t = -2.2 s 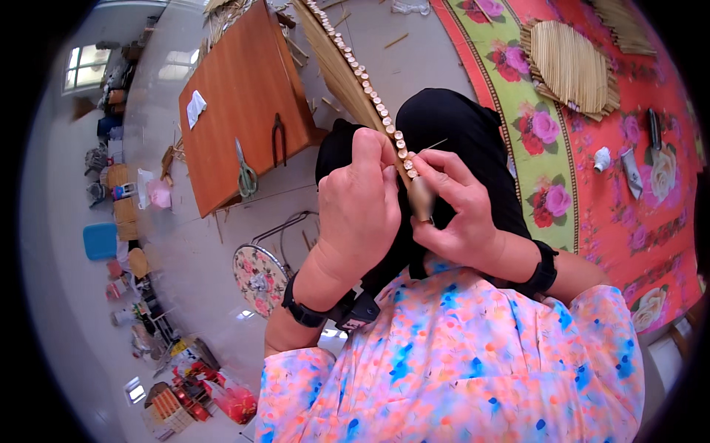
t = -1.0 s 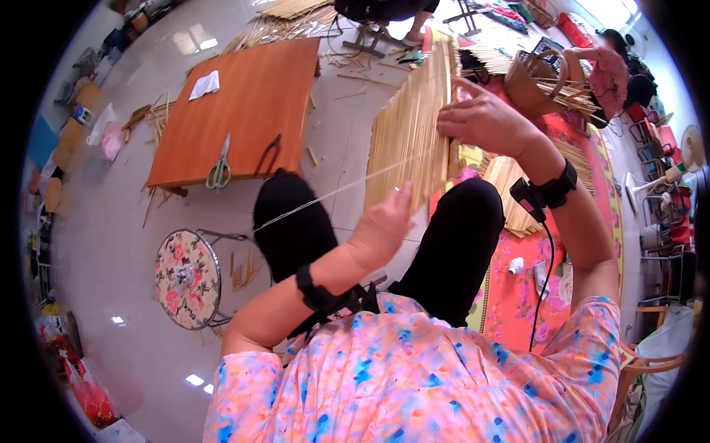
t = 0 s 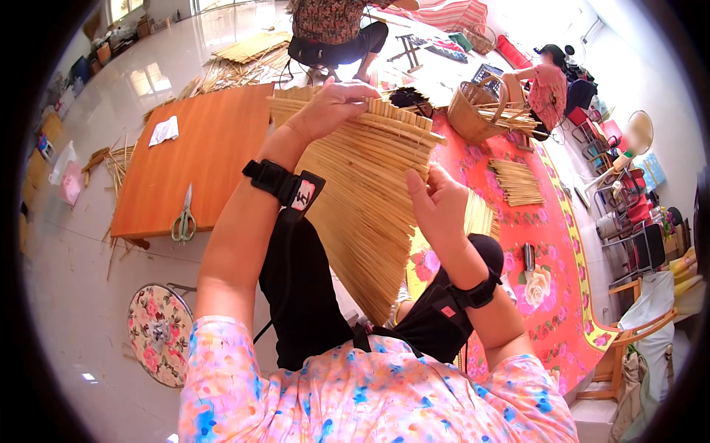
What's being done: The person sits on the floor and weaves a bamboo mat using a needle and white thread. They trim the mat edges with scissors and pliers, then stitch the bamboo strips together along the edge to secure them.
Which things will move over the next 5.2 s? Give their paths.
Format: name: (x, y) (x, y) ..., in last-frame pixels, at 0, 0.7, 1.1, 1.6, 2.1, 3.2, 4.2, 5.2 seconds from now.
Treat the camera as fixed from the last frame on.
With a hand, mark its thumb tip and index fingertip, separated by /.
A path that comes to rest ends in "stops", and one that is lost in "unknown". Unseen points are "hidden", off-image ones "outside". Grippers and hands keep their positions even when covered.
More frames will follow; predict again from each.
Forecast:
fan-shaped bamboo mat: (361, 183) (353, 179) (367, 175) (361, 170) (362, 169) (361, 171) (361, 171) (376, 163)
dark metal pliers: (230, 206) (230, 206) (239, 202) (365, 201) (394, 195) (327, 199) hidden (232, 197)
needle with white thread: hidden (360, 118) (375, 132) (396, 152) (417, 173) (328, 173) (352, 223) (400, 166)
left hand: (364, 108)/(374, 101) (214, 188)/(211, 183) (245, 215)/(237, 210) (372, 226)/(368, 217) (388, 225)/(392, 201) (325, 239)/(332, 224) (246, 193)/(242, 180) (394, 166)/(392, 162)
right hand: (405, 172)/(413, 174) (427, 164)/(428, 183) (431, 170)/(430, 184) (422, 166)/(422, 184) (422, 165)/(420, 182) (403, 178)/(416, 152) (374, 232)/(372, 229) (410, 181)/(414, 170)

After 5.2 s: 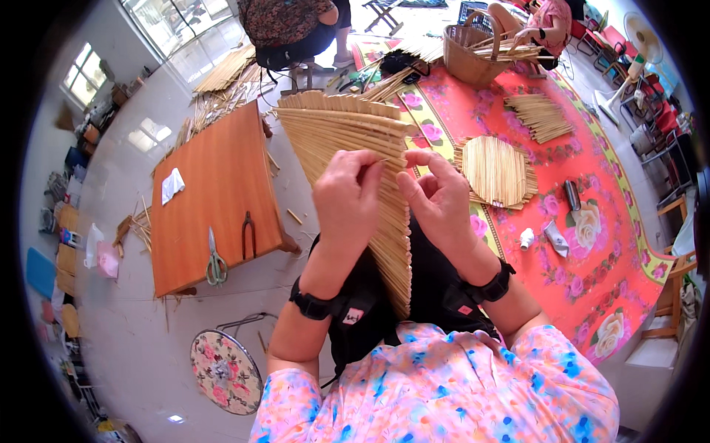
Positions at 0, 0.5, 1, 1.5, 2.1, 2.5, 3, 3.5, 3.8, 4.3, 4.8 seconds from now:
fan-shaped bamboo mat: (357, 166) (360, 186) (345, 184) (345, 184) (345, 184) (345, 184) (345, 184) (345, 184) (343, 196) (332, 182) (342, 166)
needle with white thread: (385, 161) (351, 173) (326, 195) (284, 217) (219, 245) (202, 290) (125, 384) (316, 205) (308, 202) (156, 311) (301, 210)
left hand: (378, 163)/(374, 160) (343, 174)/(340, 173) (305, 211)/(304, 211) (269, 237)/(258, 240) (140, 292)/(148, 297) (147, 317)/(152, 318) (115, 370)/(118, 369) (323, 201)/(322, 192) (297, 206)/(296, 204) (156, 307)/(153, 306) (298, 215)/(284, 191)
right hand: (400, 176)/(405, 157) (378, 187)/(368, 170) (382, 186)/(385, 147) (378, 212)/(378, 216) (462, 161)/(470, 178) (398, 157)/(416, 155) (429, 145)/(434, 106) (377, 222)/(378, 200) (359, 216)/(364, 197) (355, 204)/(356, 202) (335, 243)/(348, 188)

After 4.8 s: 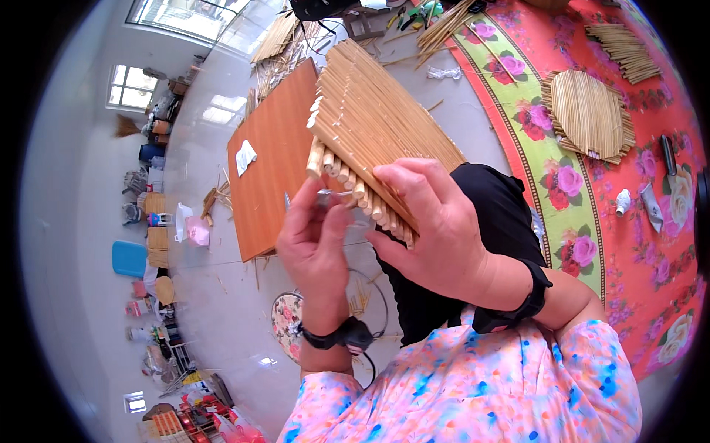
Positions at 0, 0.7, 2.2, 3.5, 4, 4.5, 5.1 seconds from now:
fan-shaped bamboo mat: (377, 138) (374, 133) (374, 136) (411, 149) (397, 152) (385, 156) (385, 146)
needle with white thread: (338, 194) (332, 214) (402, 187) hidden hidden (309, 314) (404, 159)
left hand: (334, 202)/(318, 175) (325, 212)/(319, 192) (391, 185)/(399, 184) unknown
right hand: (381, 231)/(383, 170) (383, 222)/(378, 172) (433, 175)/(458, 151) (471, 125)/(476, 104) (460, 145)/(468, 104) (442, 151)/(452, 120) (454, 149)/(460, 130)

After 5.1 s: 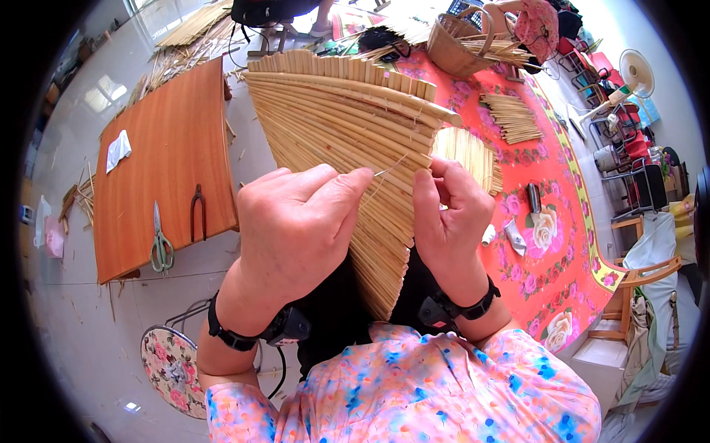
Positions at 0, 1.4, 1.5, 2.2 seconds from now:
needle with white thread: (386, 169) (384, 171) (384, 171) (351, 186)
left hand: (345, 192)/(363, 175) (339, 192)/(361, 178) (340, 192)/(362, 178) (316, 203)/(327, 193)
right hand: (416, 171)/(422, 156) (414, 173)/(417, 160) (414, 172)/(417, 159) (371, 188)/(385, 169)

